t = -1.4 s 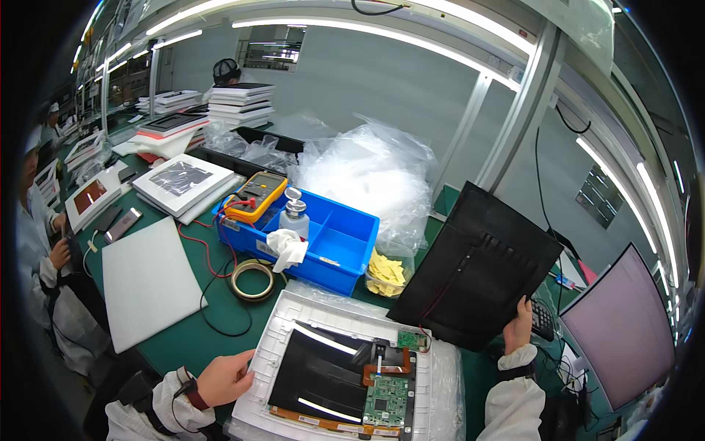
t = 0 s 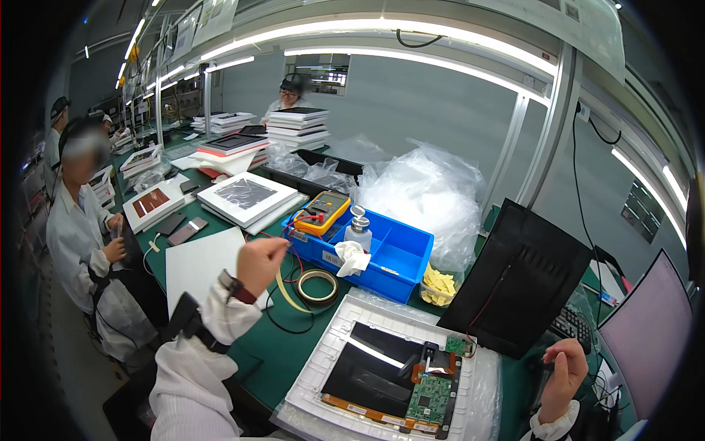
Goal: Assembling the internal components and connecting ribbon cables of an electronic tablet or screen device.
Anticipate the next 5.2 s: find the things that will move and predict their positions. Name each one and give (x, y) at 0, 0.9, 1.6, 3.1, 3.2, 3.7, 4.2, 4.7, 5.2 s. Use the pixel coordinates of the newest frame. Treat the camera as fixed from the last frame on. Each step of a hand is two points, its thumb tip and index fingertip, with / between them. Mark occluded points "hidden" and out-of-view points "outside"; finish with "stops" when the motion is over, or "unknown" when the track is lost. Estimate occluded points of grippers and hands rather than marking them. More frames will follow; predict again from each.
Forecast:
roll of yellow-backed black tape: (316, 289) (330, 295) (329, 289) (323, 288) stops
left hand: (284, 246)/(285, 242) (285, 176)/(291, 174) (421, 361)/(440, 347) (411, 351)/(407, 353) (389, 298)/(388, 300) (416, 385)/(416, 382) (417, 385)/(418, 385) (416, 384)/(418, 385) (417, 378)/(419, 375)
right hand: (560, 352)/(554, 351) (545, 334)/(539, 331) (464, 353)/(462, 350) (428, 385)/(428, 381) (430, 383)/(429, 378) (429, 380)/(423, 371) stops

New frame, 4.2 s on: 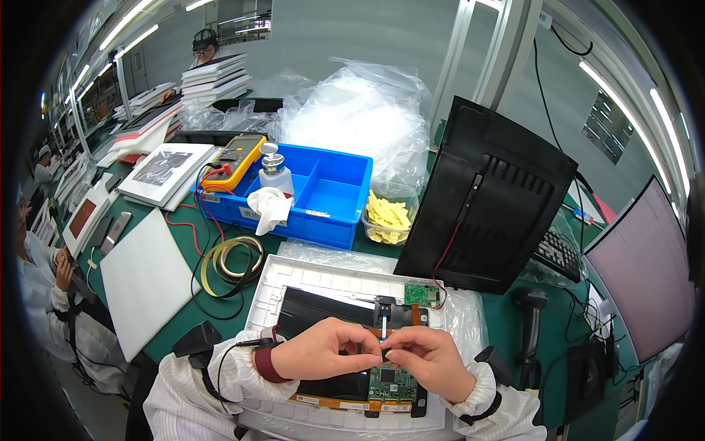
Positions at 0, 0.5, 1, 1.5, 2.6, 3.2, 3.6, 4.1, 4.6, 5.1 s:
short piece of black tape: (384, 354) (383, 353) (381, 347) (381, 346) (380, 348) (380, 348) (381, 348) (375, 347) (407, 325) (440, 285)
yellow tape backing scrap: hidden hidden hidden hidden hidden hidden hidden (370, 345) (379, 318) (365, 196)
left hand: (376, 364)/(378, 361) (375, 363)/(378, 361) (374, 354)/(377, 349) (374, 352)/(376, 348) (373, 352)/(376, 346) (373, 354)/(374, 348) (374, 355)/(373, 347) (366, 347)/(370, 342) (368, 328)/(368, 323) (362, 195)/(364, 188)
right hand: (388, 357)/(380, 346) (387, 357)/(380, 346) (386, 355)/(385, 346) (386, 353)/(385, 347) (385, 354)/(383, 348) (384, 354)/(384, 349) (384, 355)/(386, 351) (384, 352)/(382, 343) (415, 327)/(408, 325) (449, 279)/(443, 278)

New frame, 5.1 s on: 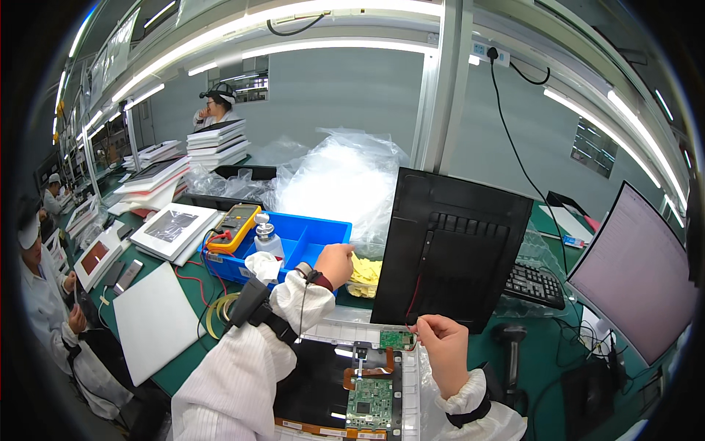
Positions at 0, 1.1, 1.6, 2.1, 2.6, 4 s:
short piece of black tape: (411, 327) (381, 353) (387, 355) (386, 351) (395, 343) (394, 346)
left hand: (350, 256)/(352, 250) (370, 363)/(374, 354) (378, 362)/(384, 355) (377, 357)/(383, 351) (375, 357)/(383, 349) (383, 360)/(389, 349)
right hand: (419, 322)/(414, 322) (385, 360)/(392, 358) (390, 353)/(394, 353) (389, 351)/(396, 350) (402, 343)/(407, 341) (400, 345)/(404, 344)

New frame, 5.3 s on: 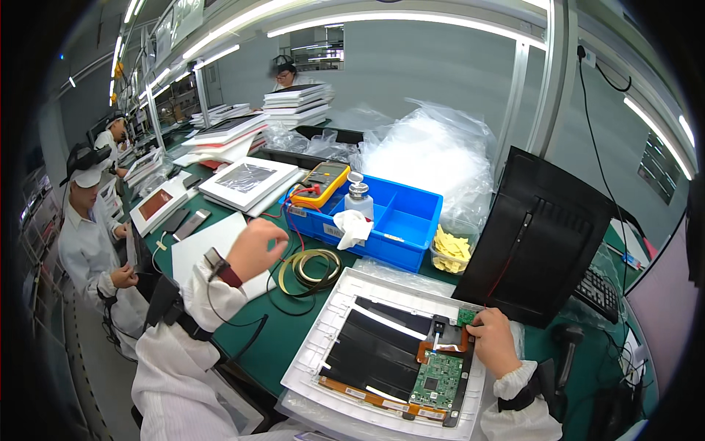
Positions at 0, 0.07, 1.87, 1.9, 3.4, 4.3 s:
left hand: (285, 245)/(284, 240) (294, 257)/(294, 252) (425, 359)/(423, 356) (425, 358)/(422, 356) (378, 277)/(377, 277) (426, 381)/(424, 372)
right hand: (476, 334)/(469, 331) (477, 334)/(470, 331) (454, 353)/(454, 351) (455, 351)/(453, 351) (442, 368)/(440, 360) (439, 363)/(442, 356)

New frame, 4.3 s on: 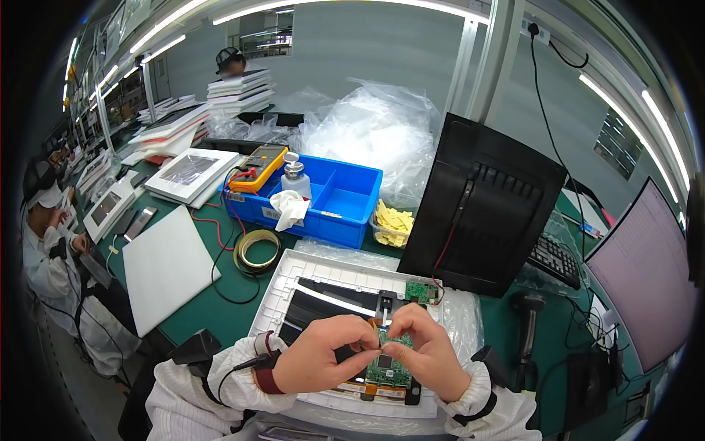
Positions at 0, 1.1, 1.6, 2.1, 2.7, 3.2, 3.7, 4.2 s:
short piece of black tape: (381, 351) (369, 361) (370, 360) (373, 347) (469, 276) (440, 278) (418, 277) (414, 279)
yellow tape backing scrap: hidden (366, 361) (367, 361) (368, 347) (383, 209) hidden hidden hidden
left hand: (375, 359)/(371, 350) (366, 359)/(366, 352) (366, 362)/(364, 355) (368, 353)/(371, 344) (382, 212)/(379, 212) (392, 212)/(391, 209) (411, 268)/(411, 279) (395, 272)/(402, 273)

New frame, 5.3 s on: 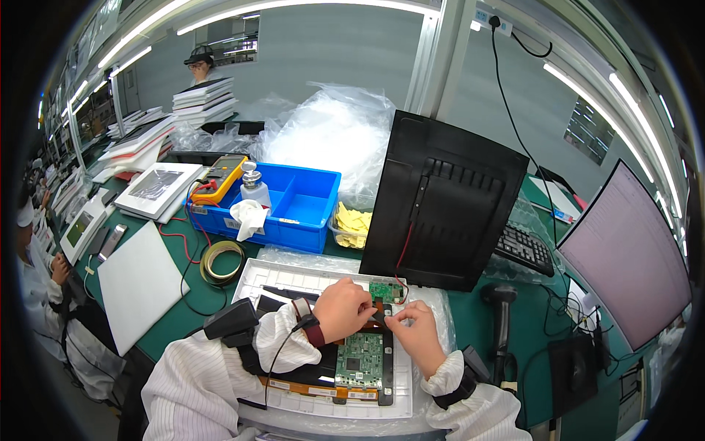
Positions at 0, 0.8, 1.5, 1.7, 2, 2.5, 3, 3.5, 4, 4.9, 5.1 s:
left hand: (371, 312)/(363, 311) (372, 319)/(365, 317) (363, 312)/(359, 304) (360, 320)/(365, 308) (363, 344)/(374, 315) (315, 310)/(318, 293) (228, 257)/(224, 254) (210, 253)/(204, 253) (198, 236)/(194, 239) (326, 346)/(321, 323) (338, 359)/(335, 350)
right hand: (385, 321)/(393, 323) (385, 327)/(393, 329) (385, 328)/(394, 326) (395, 322)/(403, 312) (389, 320)/(400, 303) (381, 327)/(396, 307) (402, 316)/(405, 305) (402, 316)/(405, 306) (402, 315)/(407, 306) (350, 353)/(353, 345) (352, 353)/(356, 344)

